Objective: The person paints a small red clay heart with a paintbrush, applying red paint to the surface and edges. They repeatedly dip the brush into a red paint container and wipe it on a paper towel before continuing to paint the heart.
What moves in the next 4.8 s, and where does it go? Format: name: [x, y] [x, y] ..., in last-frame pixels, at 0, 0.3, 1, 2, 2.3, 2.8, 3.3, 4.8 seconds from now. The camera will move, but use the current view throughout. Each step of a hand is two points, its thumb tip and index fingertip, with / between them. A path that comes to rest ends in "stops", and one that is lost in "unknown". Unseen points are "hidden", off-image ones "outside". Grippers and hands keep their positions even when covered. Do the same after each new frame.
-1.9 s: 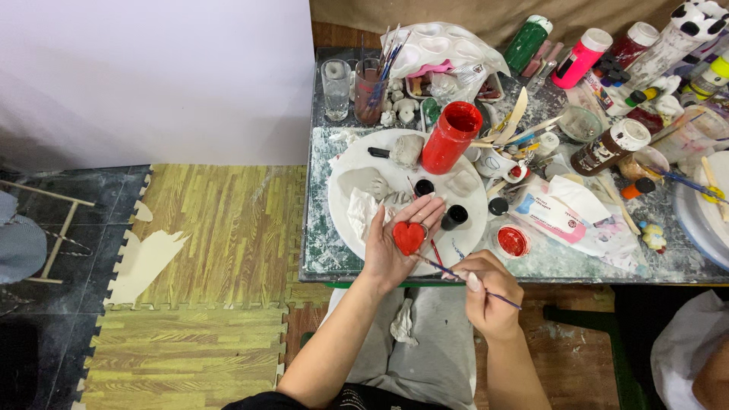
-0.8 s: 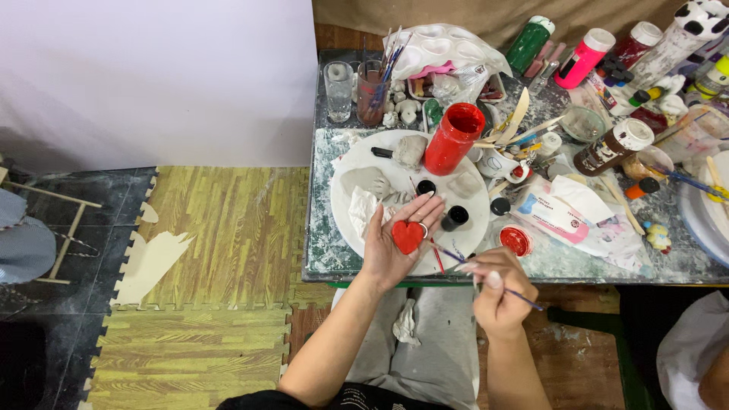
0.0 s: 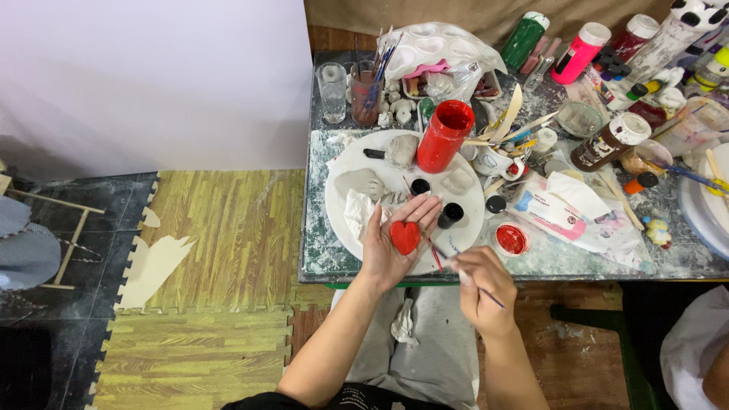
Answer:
red clay heart: [404, 237] [403, 239] [404, 238] [405, 237] [406, 238] [408, 238] [404, 235] [363, 213]
thin blue paintbrush: [464, 271] [503, 280] [479, 277] [488, 293] [487, 287] [475, 276] [515, 278] [385, 71]
left hand: [377, 202]/[427, 195] [376, 202]/[426, 198] [375, 202]/[428, 196] [376, 202]/[428, 195] [377, 203]/[429, 196] [380, 203]/[431, 196] [374, 200]/[423, 189] [332, 190]/[371, 166]
right hand: [460, 272]/[461, 275] [531, 286]/[508, 279] [488, 271]/[475, 267] [490, 281]/[475, 275] [494, 278]/[479, 273] [484, 274]/[470, 270] [549, 290]/[530, 281] [385, 33]/[391, 36]

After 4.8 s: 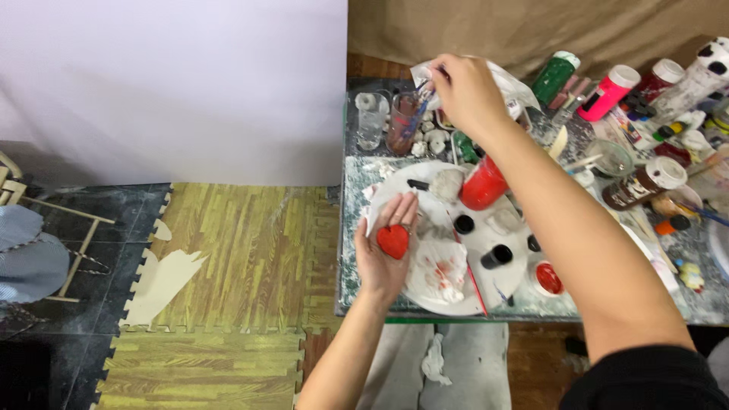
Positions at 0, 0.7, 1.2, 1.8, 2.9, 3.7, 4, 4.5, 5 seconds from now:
thin blue paintbrush: [424, 102] [406, 106] [409, 89] [418, 91] [410, 90] [452, 241] [455, 244] [456, 295] [467, 311]
left hand: [362, 216]/[402, 194] [372, 225]/[410, 206] [370, 226]/[408, 208] [366, 226]/[403, 207] [364, 225]/[401, 206] [366, 213]/[402, 192] [367, 213]/[400, 194] [361, 215]/[396, 196] [368, 214]/[413, 206]
right hand: [428, 67]/[432, 70] [401, 98]/[400, 98] [395, 73]/[405, 73] [413, 68]/[421, 65] [405, 67]/[413, 75] [457, 224]/[462, 221] [458, 240]/[463, 234] [468, 301]/[465, 292] [477, 317]/[471, 311]

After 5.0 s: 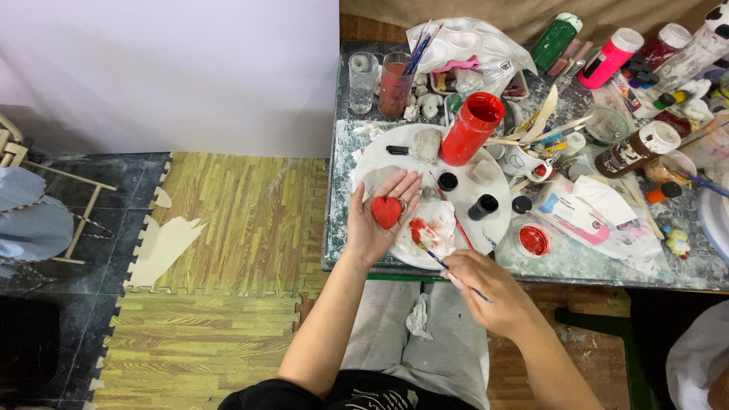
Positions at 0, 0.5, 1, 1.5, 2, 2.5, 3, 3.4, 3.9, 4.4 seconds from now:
thin blue paintbrush: [453, 273] [483, 232] [477, 230] [478, 225] [470, 245] [500, 234] [522, 269] [514, 246] [546, 160] outside
left hand: [360, 179]/[405, 172] [363, 181]/[409, 174] [363, 182]/[408, 174] [364, 182]/[407, 174] [363, 183]/[407, 175] [362, 184]/[406, 176] [361, 184]/[403, 175] [364, 186]/[405, 176] [368, 191]/[410, 182] [369, 193]/[414, 186]
right hand: [463, 279]/[457, 273] [491, 230]/[482, 233] [482, 228]/[477, 228] [485, 218]/[481, 224] [459, 248]/[464, 246] [505, 228]/[496, 235] [505, 271]/[507, 270] [478, 255]/[496, 269] [532, 140]/[547, 144] outside

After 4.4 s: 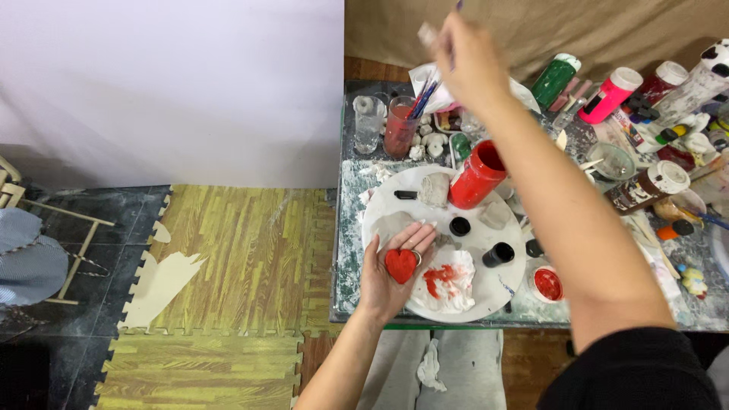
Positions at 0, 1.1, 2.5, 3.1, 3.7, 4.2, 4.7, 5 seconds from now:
red clay heart: [400, 265] [401, 262] [429, 269] [419, 263] [411, 260] stops
thin blue paintbrush: [454, 40] [488, 275] [513, 323] [548, 292] [543, 143] [532, 128] [551, 122] [571, 123]
left hand: [375, 233]/[421, 224] [377, 230]/[420, 220] [406, 231]/[454, 225] [398, 229]/[441, 219] [389, 226]/[430, 217] stops
right hand: [432, 36]/[444, 35] [499, 274]/[491, 270] [526, 327]/[530, 327] [572, 295]/[563, 297] [533, 134]/[548, 150] [524, 123]/[541, 127] [536, 116]/[551, 128] [563, 113]/[568, 125]

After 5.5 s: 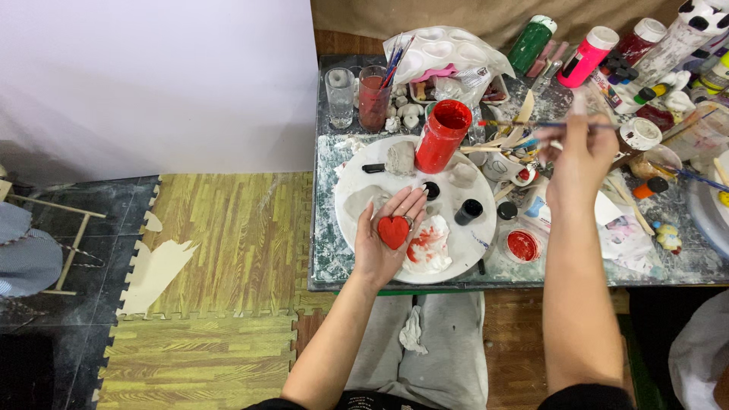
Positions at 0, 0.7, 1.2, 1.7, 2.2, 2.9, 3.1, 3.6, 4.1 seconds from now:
thin blue paintbrush: [547, 124] [446, 279] [435, 276] [450, 284] [445, 270] [456, 272] [445, 252] [472, 264] [457, 278]
right hand: [581, 104]/[574, 122] [445, 276]/[454, 278] [435, 273]/[443, 279] [443, 268]/[451, 279] [444, 266]/[453, 273] [457, 262]/[462, 271] [454, 248]/[458, 260] [468, 253]/[472, 266] [448, 268]/[455, 275]

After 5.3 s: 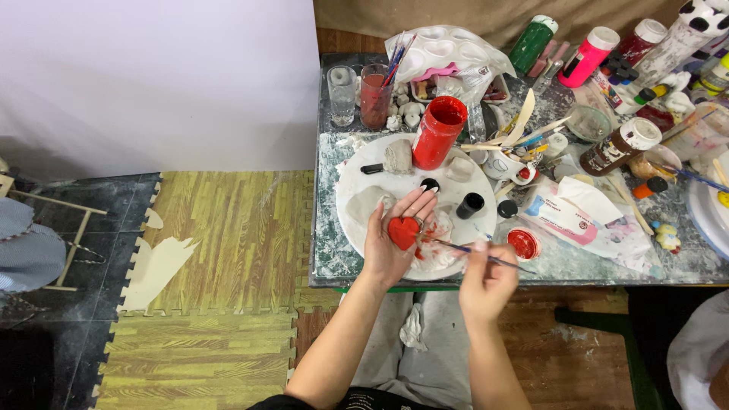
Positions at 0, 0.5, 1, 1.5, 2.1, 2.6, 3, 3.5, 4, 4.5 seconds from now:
thin blue paintbrush: [483, 255] [463, 263] [475, 280] [459, 277] [468, 244] [475, 269] [451, 273] [471, 276] [463, 279] [455, 271]
right hand: [476, 249]/[475, 261] [468, 255]/[473, 271] [471, 264]/[472, 276] [459, 265]/[464, 279] [470, 233]/[475, 245] [458, 249]/[466, 261] [442, 265]/[460, 280] [452, 261]/[464, 274] [451, 263]/[463, 275] [441, 260]/[451, 270]

